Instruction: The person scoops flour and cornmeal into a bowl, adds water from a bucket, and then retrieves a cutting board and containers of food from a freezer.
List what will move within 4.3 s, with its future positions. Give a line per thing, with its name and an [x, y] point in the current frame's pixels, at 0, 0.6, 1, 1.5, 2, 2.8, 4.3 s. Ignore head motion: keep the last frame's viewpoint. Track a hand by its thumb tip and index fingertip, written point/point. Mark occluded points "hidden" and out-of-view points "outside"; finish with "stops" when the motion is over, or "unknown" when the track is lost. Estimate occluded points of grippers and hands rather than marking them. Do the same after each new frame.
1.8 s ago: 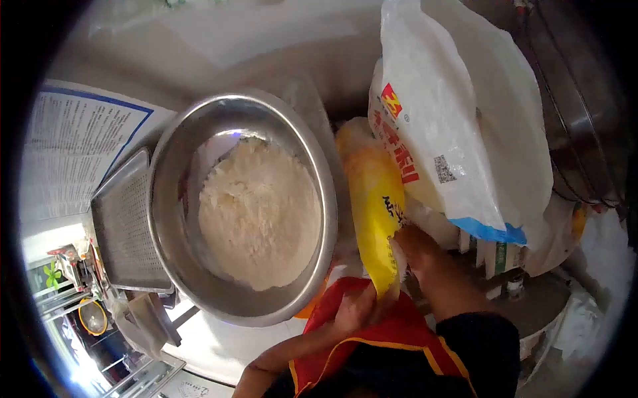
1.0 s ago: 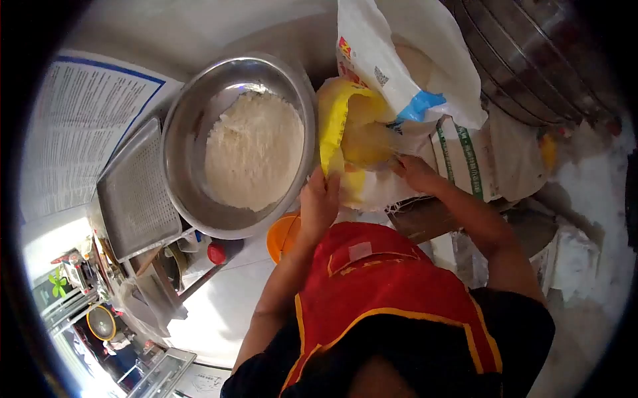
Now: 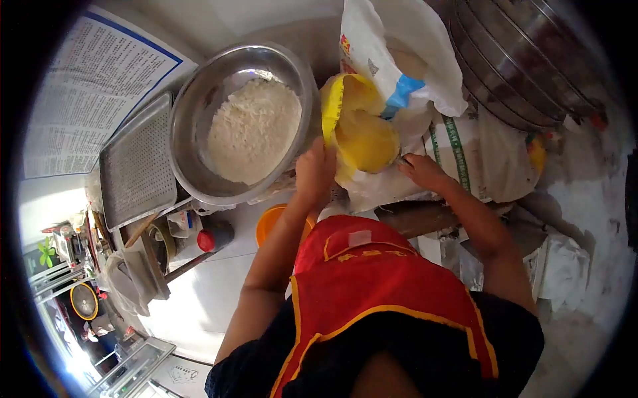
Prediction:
metal flour scoop: [371, 143] [380, 155] [390, 159] [356, 134] [225, 105] [224, 80] [421, 35]
yellow cornmeal bag: [352, 124] [346, 124] [340, 125] [335, 168] [327, 151] stops
left hand: [333, 148]/[326, 151] [325, 153]/[319, 154] [320, 155]/[318, 156] [321, 153]/[324, 155] [265, 206]/[283, 198] [228, 189]/[230, 187] [226, 187]/[229, 183]
right hand: [401, 168]/[407, 167] [424, 186]/[425, 178] [437, 198]/[436, 183] [427, 175]/[426, 158] [287, 98]/[270, 90] [293, 94]/[279, 84] [477, 64]/[472, 44]

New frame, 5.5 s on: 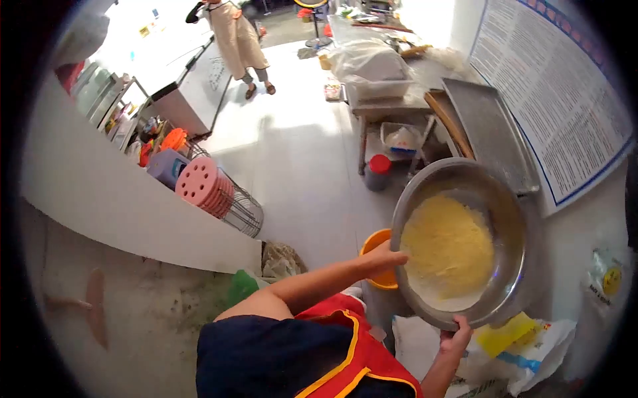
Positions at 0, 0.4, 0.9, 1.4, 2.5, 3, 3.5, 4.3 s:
large steel mixing bowl: [461, 244] [365, 165] [285, 96] [268, 54] [273, 21] [270, 14] [267, 9] [277, 2]
left hand: [411, 259]/[416, 246] [306, 191]/[313, 184] [250, 114]/[252, 115] [249, 67]/[249, 69] [262, 22]/[263, 25] [260, 14]/[261, 15] [260, 11]/[261, 11] [268, 3]/[268, 3]
right hand: [458, 316]/[460, 313] [386, 221]/[387, 220] [309, 109]/[311, 109] [291, 56]/[293, 59] [284, 18]/[285, 20] [278, 11]/[278, 12] [275, 6]/[276, 8] [280, 1]/[280, 2]

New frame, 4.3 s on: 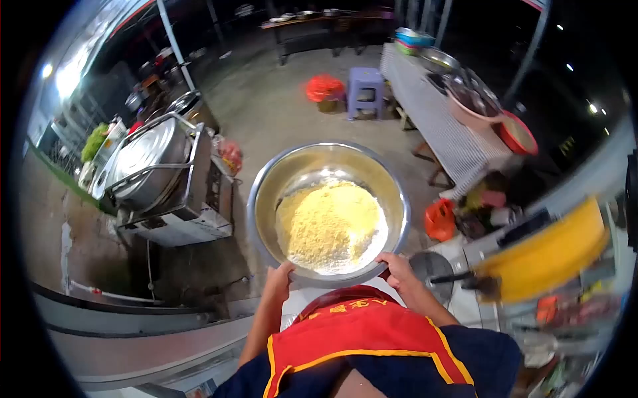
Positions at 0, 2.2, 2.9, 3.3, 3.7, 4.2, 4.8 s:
large steel mixing bowl: [328, 213] [280, 22] [258, 17] [254, 14] [257, 14] [263, 14] [262, 14]
left hand: [293, 265]/[294, 266] [251, 65]/[251, 65] [245, 27]/[247, 32] [248, 22]/[248, 22] [248, 23]/[248, 23] [255, 23]/[254, 23] [251, 20]/[251, 24]
right hand: [377, 257]/[375, 253] [291, 29]/[292, 29] [268, 23]/[267, 23] [261, 21]/[262, 22] [260, 21]/[260, 23] [264, 22]/[265, 23] [254, 19]/[257, 23]

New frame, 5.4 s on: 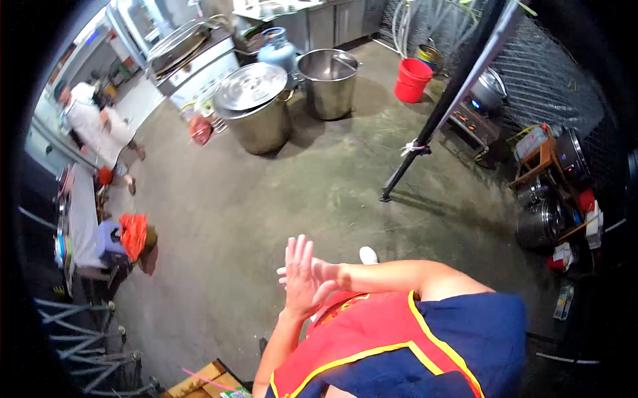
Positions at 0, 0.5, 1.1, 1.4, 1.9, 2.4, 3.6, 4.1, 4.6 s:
long-handled steel ladle: hidden hidden [416, 76] [416, 76] [415, 74] [416, 63] [377, 43] [378, 40] [368, 37]
left hand: [335, 280]/[311, 245] [308, 201]/[296, 202] [326, 82]/[324, 85] [353, 78]/[352, 80] [380, 54]/[377, 56] [411, 47]/[409, 52] [391, 38]/[392, 40] [391, 33]/[391, 35] [382, 27]/[384, 29]
right hand: [292, 259]/[278, 266] [357, 107]/[351, 112] [417, 81]/[420, 83] [431, 67]/[436, 66] [426, 71]/[428, 72] [417, 56]/[414, 53] [403, 58]/[404, 61] [406, 54]/[409, 52] [415, 57]/[418, 57]

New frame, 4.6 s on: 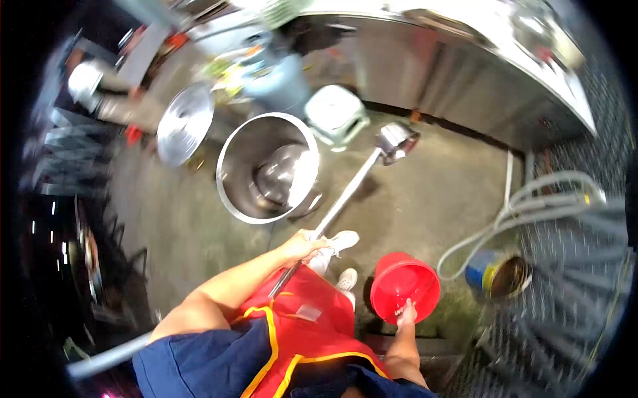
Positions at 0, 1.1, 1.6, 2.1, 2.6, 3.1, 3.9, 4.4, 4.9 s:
long-handled steel ladle: [344, 199] [168, 262] [128, 284] [101, 289] [86, 319] [87, 328] [79, 318] [76, 314] [75, 312]
red plastic bucket: [405, 290] [190, 266] [101, 253] [95, 262] [90, 297] [95, 309] [90, 306] stops
left hand: [329, 241]/[328, 248] [158, 276]/[161, 273] [114, 279]/[120, 277] [89, 284]/[92, 282] [79, 311]/[80, 309] [82, 320]/[82, 319] [75, 310]/[76, 310] [74, 307]/[74, 306] [73, 306]/[74, 305]
right hand: [410, 298]/[407, 306] [182, 268]/[185, 272] [85, 256]/[87, 253] [72, 263]/[73, 261] [72, 291]/[73, 291] [85, 299]/[87, 294] [82, 295]/[84, 291] stops

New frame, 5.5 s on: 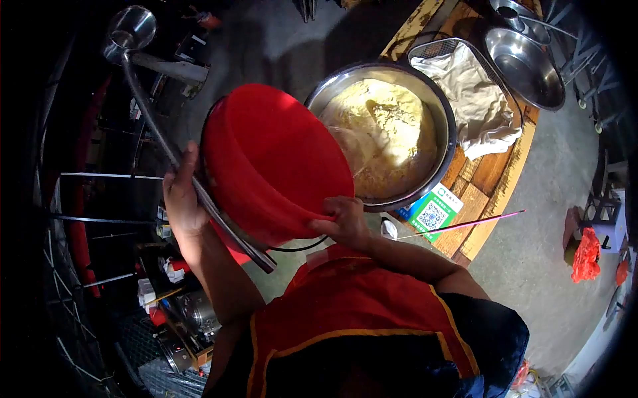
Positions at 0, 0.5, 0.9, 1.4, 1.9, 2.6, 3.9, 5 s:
long-handled steel ladle: [171, 154] [171, 151] [169, 154] [164, 170] [156, 186] [192, 323] outside hidden
red plastic bucket: [276, 167] [277, 165] [270, 168] [261, 180] [253, 187] [237, 286] outside outside
left hand: [189, 145]/[196, 152] [189, 144]/[197, 150] [187, 146]/[195, 153] [180, 159]/[187, 165] [170, 177]/[178, 186] [195, 317]/[205, 320] outside outside
right hand: [308, 227]/[334, 221] [310, 226]/[335, 219] [308, 229]/[329, 221] [304, 235]/[326, 227] [305, 235]/[324, 225] [311, 254]/[311, 240] outside outside/[383, 396]

